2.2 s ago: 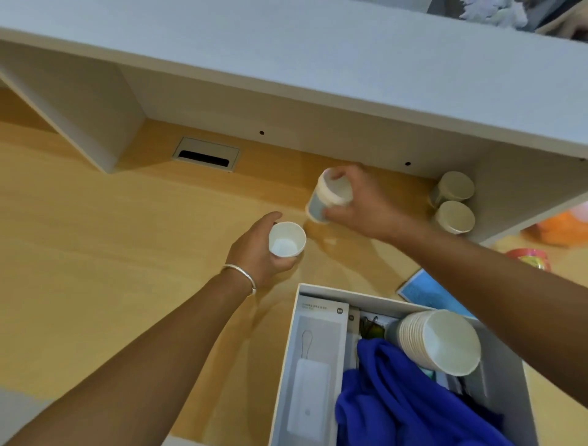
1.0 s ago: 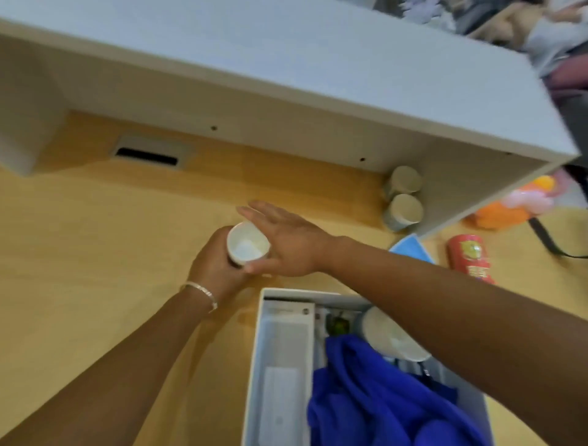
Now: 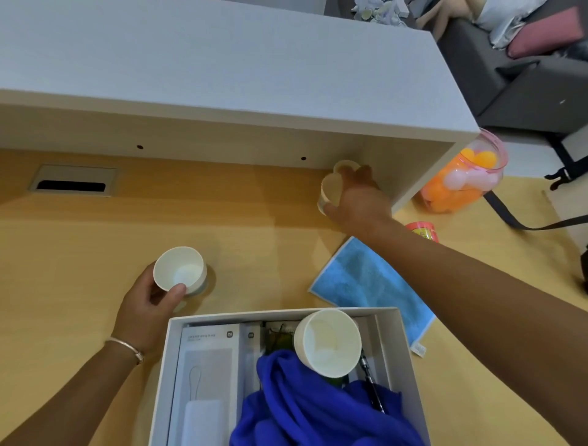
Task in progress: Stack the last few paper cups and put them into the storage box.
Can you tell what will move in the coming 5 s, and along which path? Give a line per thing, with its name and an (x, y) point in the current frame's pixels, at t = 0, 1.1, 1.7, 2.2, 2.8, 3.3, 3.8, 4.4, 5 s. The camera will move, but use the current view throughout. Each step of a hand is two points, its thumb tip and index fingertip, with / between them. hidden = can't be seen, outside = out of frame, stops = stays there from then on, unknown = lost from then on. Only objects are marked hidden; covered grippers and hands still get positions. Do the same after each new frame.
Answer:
white paper cup: (183, 276) (184, 276) (172, 285) (173, 290) hidden hidden hidden hidden hidden
white paper cup: (180, 269) (181, 270) (171, 282) (173, 286) hidden hidden hidden hidden hidden
white paper cup: (332, 192) (309, 187) (147, 265) (169, 276) (157, 257) (354, 319) (360, 366) (348, 342) (349, 342)
white paper cup: (346, 169) (312, 195) (164, 269) (182, 279) hidden hidden hidden hidden hidden
left hand: (180, 286)/(179, 262) (185, 288)/(176, 259) (201, 293)/(176, 249) (200, 288)/(184, 252) (189, 283)/(168, 235) (361, 381)/(341, 260) (383, 402)/(369, 319) (345, 343)/(343, 301) (292, 262)/(292, 226)
right hand: (324, 202)/(341, 173) (307, 200)/(315, 175) (171, 282)/(139, 229) (189, 294)/(162, 247) (172, 287)/(157, 214) (356, 359)/(343, 267) (362, 388)/(350, 317) (350, 378)/(344, 316) (403, 321)/(396, 282)

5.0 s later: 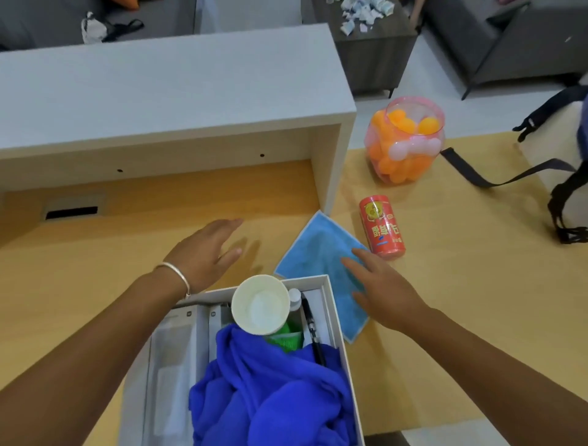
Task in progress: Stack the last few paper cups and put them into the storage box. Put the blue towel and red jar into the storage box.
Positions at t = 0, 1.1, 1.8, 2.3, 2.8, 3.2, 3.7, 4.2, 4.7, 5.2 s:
light blue towel: (326, 267) (367, 410) (253, 441) (266, 421) stops
red jar: (381, 226) (381, 226) (381, 226) (381, 226) (376, 223) (394, 261) outside (212, 344) (228, 334) (233, 355)
left hand: (240, 249)/(240, 218) (159, 381)/(121, 336) (164, 383)/(124, 337) (164, 388)/(134, 338) (162, 387)/(130, 338) (159, 382)/(126, 337) (158, 381)/(119, 336) (158, 380)/(119, 336) (159, 381)/(125, 335) (159, 383)/(126, 337)
right hand: (354, 288)/(345, 254) (423, 407)/(402, 375) outside/(234, 406) (277, 399)/(269, 372) (361, 230)/(382, 198) (375, 267)/(398, 232) outside/(215, 395) (223, 400)/(199, 356) (210, 439)/(228, 360) (282, 408)/(266, 376)

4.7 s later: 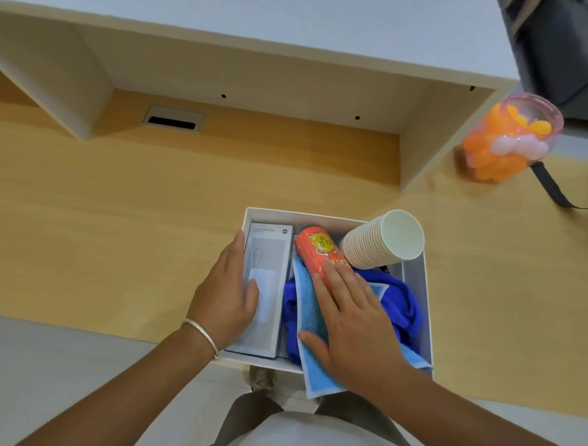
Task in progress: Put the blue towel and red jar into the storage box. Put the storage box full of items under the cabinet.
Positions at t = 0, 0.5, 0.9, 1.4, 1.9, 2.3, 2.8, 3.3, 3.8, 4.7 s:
white paper cup: (401, 235) (401, 235) (401, 235) (402, 239) (475, 350) outside outside outside (413, 426) (393, 345)
light blue towel: (320, 336) (320, 336) (320, 336) (343, 336) (384, 418) outside outside outside outside (371, 366)
red jar: (322, 256) (333, 270) (333, 270) (328, 271) (377, 366) outside outside outside (378, 428) (368, 348)
white storage box: (331, 294) (331, 294) (328, 297) (322, 295) (367, 390) outside outside outside (375, 436) (366, 353)
left hand: (255, 276)/(240, 228) (256, 278)/(240, 230) (255, 276)/(240, 229) (234, 288)/(236, 228) (258, 381)/(262, 314) outside outside outside (329, 431)/(327, 407) (334, 350)/(333, 334)
right hand: (301, 330)/(320, 277) (383, 317)/(374, 289) (412, 302)/(427, 272) (418, 309)/(428, 269) (468, 408)/(465, 348) outside outside outside outside/(420, 427) (399, 362)/(399, 349)

